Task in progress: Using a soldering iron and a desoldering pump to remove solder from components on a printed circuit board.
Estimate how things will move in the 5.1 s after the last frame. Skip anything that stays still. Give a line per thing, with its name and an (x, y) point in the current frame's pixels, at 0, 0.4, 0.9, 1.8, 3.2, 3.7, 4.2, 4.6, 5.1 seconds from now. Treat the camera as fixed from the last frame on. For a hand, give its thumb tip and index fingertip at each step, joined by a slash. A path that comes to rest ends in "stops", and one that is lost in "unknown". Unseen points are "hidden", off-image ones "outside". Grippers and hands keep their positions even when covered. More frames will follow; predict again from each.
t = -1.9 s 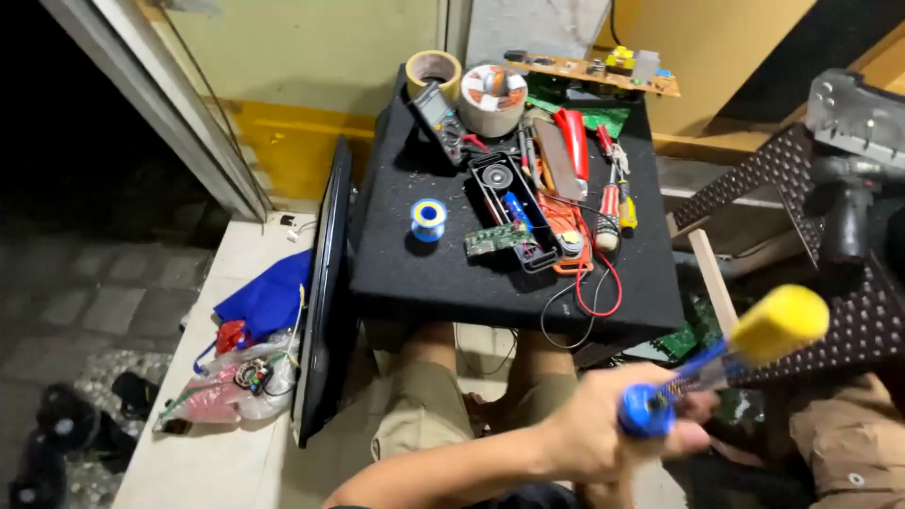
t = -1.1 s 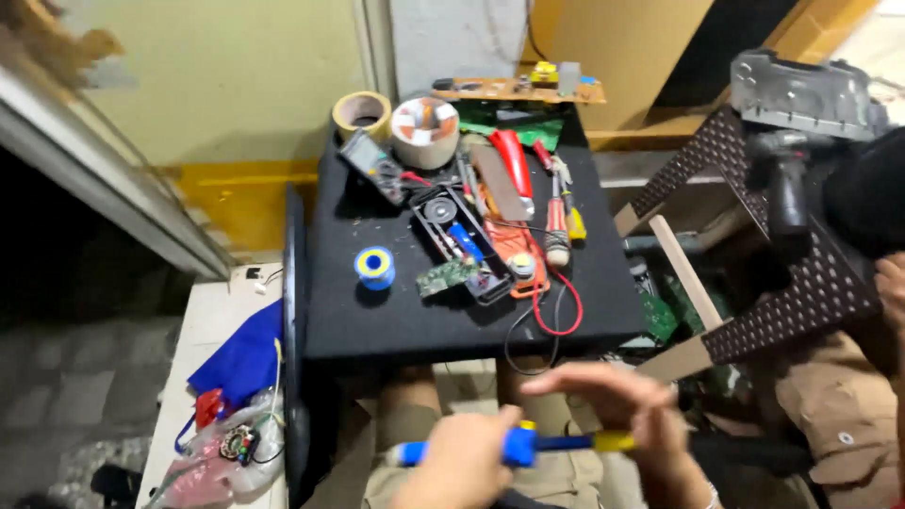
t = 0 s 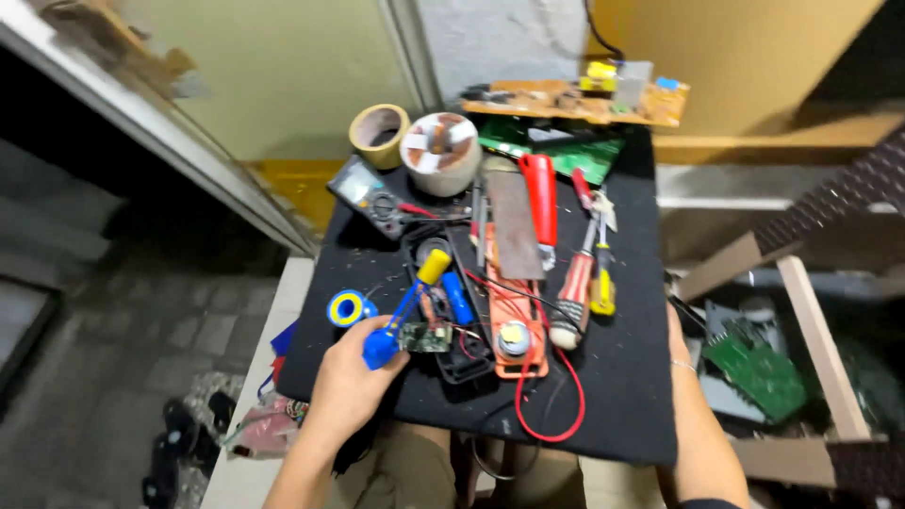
blue and yellow desoldering pump: (382, 346) (384, 346) (391, 350) (371, 365) (156, 431) (280, 393) (269, 386) (255, 390) (256, 392)
orange soldering iron: hidden hidden (727, 326) (593, 333) (559, 289) (548, 293) (539, 293) (548, 298) (545, 302)
small green circuit board: (426, 338) (442, 331) (439, 334) (427, 349) (439, 367) stops
left hand: (404, 357)/(394, 324) (417, 353)/(400, 323) (408, 365)/(398, 327) (391, 378)/(374, 341) outside/(210, 346) (235, 461)/(307, 328) (221, 454)/(296, 326) (208, 458)/(277, 332) (212, 463)/(274, 334)
right hand: (622, 264)/(607, 262) (642, 283)/(627, 276) (765, 366)/(736, 348) (611, 330)/(615, 321) (562, 270)/(573, 275) (549, 271)/(558, 274) (540, 273)/(550, 277) (553, 279)/(563, 278) (550, 285)/(563, 280)

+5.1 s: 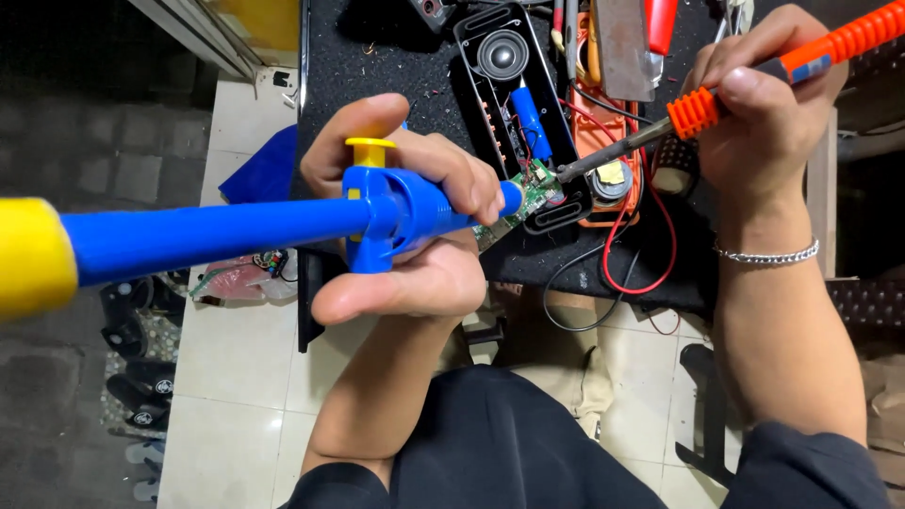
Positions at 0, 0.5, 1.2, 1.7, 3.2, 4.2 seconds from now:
blue and yellow desoldering pump: (379, 215) (380, 216) (414, 200) (395, 206) (561, 406) (455, 214)
orange soldering iron: (699, 110) (692, 114) (689, 115) (698, 115) (663, 291) (769, 141)
left hand: (330, 325)/(389, 113) (330, 320)/(392, 116) (362, 305)/(416, 80) (335, 302)/(404, 143) (549, 407)/(568, 356) (475, 234)/(462, 189)
right hand: (728, 81)/(732, 78) (717, 83)/(722, 82) (711, 84)/(720, 87) (729, 81)/(732, 84) (699, 359)/(705, 293) (830, 128)/(794, 121)

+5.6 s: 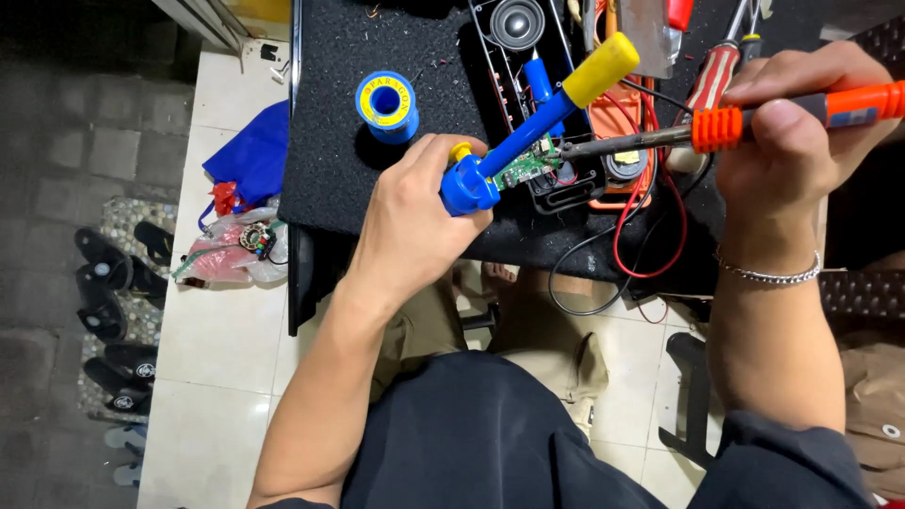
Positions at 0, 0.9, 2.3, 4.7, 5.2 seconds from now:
left hand: (479, 211)/(479, 155) (480, 210)/(479, 159) (479, 213)/(478, 156) (486, 187)/(482, 136) (489, 186)/(485, 136)

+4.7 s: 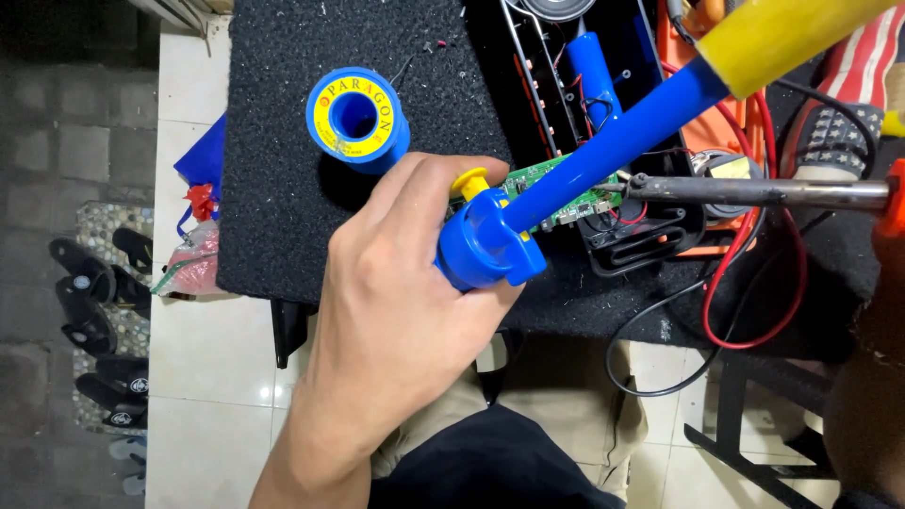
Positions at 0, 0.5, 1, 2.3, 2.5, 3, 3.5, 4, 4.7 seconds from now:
blue and yellow desoldering pump: (491, 240) (495, 241) (474, 264) (409, 242) (408, 243) (400, 236) (404, 242) (413, 237) (405, 237)
orange soldering iron: hidden hidden outside (731, 167) (785, 159) (802, 127) (882, 170) (842, 157) outside
small green circuit board: (573, 198) (580, 197) (579, 224) (538, 239) (541, 248) (526, 232) (543, 241) stops
orange speaker panel: (721, 148) (721, 148) (721, 148) (721, 148) (721, 148) (699, 130) (736, 148) (716, 145) (802, 177)
left hand: (505, 254)/(498, 181) (510, 254)/(503, 182) (496, 287)/(487, 212) (461, 259)/(438, 222) (469, 266)/(444, 225) (474, 264)/(451, 220) (480, 267)/(457, 223) (483, 265)/(463, 217) (484, 260)/(461, 217)

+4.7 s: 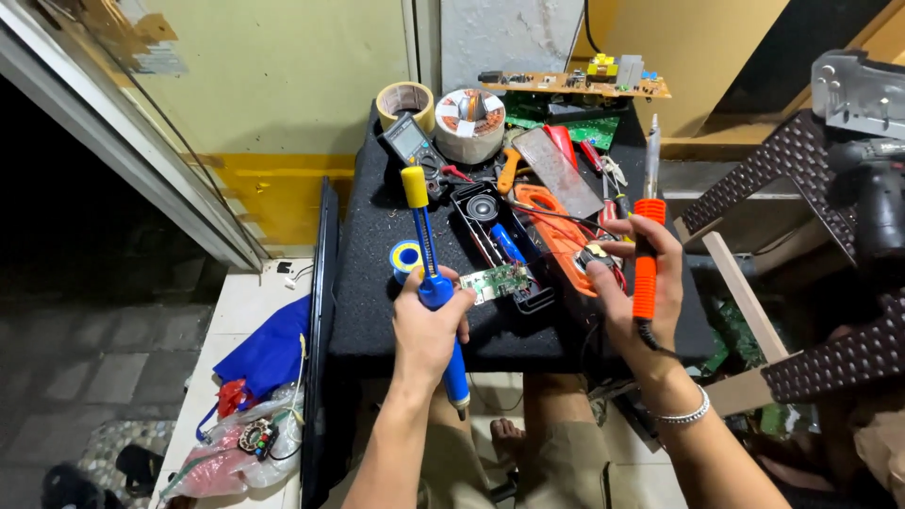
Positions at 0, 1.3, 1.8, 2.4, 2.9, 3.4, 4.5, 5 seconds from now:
blue and yellow desoldering pump: (436, 291) (434, 294) (415, 308) (447, 277) (482, 246) (481, 260) (444, 281) (436, 284)
orange soldering iron: (649, 216) (660, 208) (589, 230) (601, 216) (601, 228) (603, 261) (590, 251) (559, 239)
small green circuit board: (495, 283) (500, 288) (482, 300) (503, 279) (520, 273) (519, 288) (483, 308) (479, 305)
orange speaker panel: (560, 238) (558, 253) (520, 238) (535, 236) (557, 250) (553, 261) (524, 257) (511, 250)
left hand: (470, 295)/(458, 282) (471, 296)/(459, 286) (453, 312)/(441, 299) (478, 279)/(460, 265) (496, 262)/(469, 245) (500, 275)/(476, 252) (464, 303)/(445, 277) (453, 303)/(434, 276)
right hand: (590, 263)/(639, 219) (614, 280)/(659, 221) (555, 276)/(561, 235) (569, 268)/(575, 221) (584, 285)/(583, 238) (571, 293)/(573, 269) (535, 310)/(571, 255) (518, 318)/(545, 238)

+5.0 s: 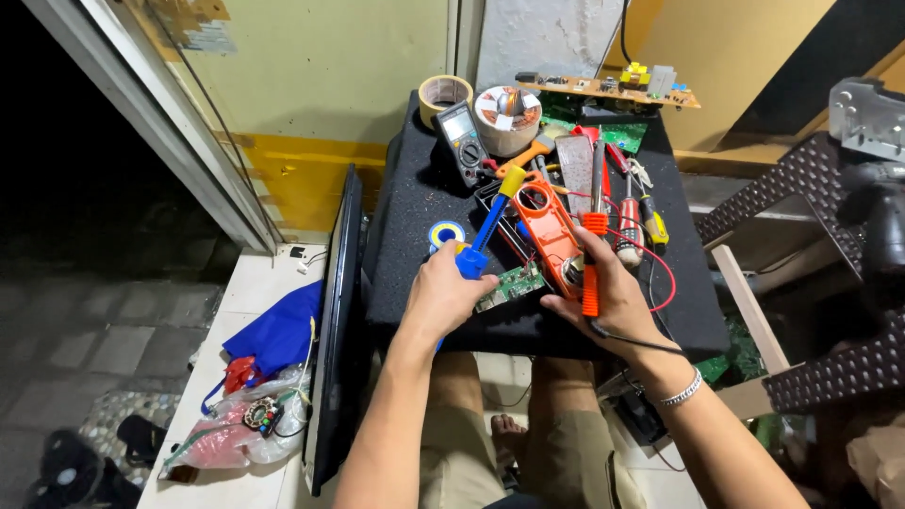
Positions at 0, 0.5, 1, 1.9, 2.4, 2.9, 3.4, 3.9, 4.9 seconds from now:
blue and yellow desoldering pump: (471, 263) (484, 273) (480, 280) (457, 296) (474, 304) (476, 305) (477, 305) (480, 304) (409, 257)
orange soldering iron: (594, 226) (609, 228) (603, 236) (577, 253) (596, 276) (625, 265) (653, 265) (653, 206) (706, 277)
small green circuit board: (511, 286) (525, 294) (522, 293) (505, 298) (512, 290) (515, 289) (518, 291) (521, 292) (527, 270)
orange speaker panel: (550, 232) (551, 219) (544, 229) (520, 256) (527, 253) (541, 243) (562, 222) (564, 213) (572, 204)
black speaker housing: (511, 233) (511, 233) (515, 242) (524, 219) (529, 212) stops
left hand: (487, 281)/(468, 257) (504, 288)/(482, 269) (505, 288)/(476, 278) (476, 298)/(451, 287) (491, 310)/(468, 280) (488, 315)/(470, 283) (489, 315)/(474, 286) (488, 316)/(476, 286) (434, 260)/(399, 227)
right hand: (548, 299)/(581, 223) (575, 279)/(583, 230) (566, 280)/(575, 239) (549, 317)/(557, 260) (561, 306)/(573, 280) (572, 296)/(604, 270) (588, 282)/(634, 269) (591, 248)/(641, 209) (739, 279)/(723, 271)

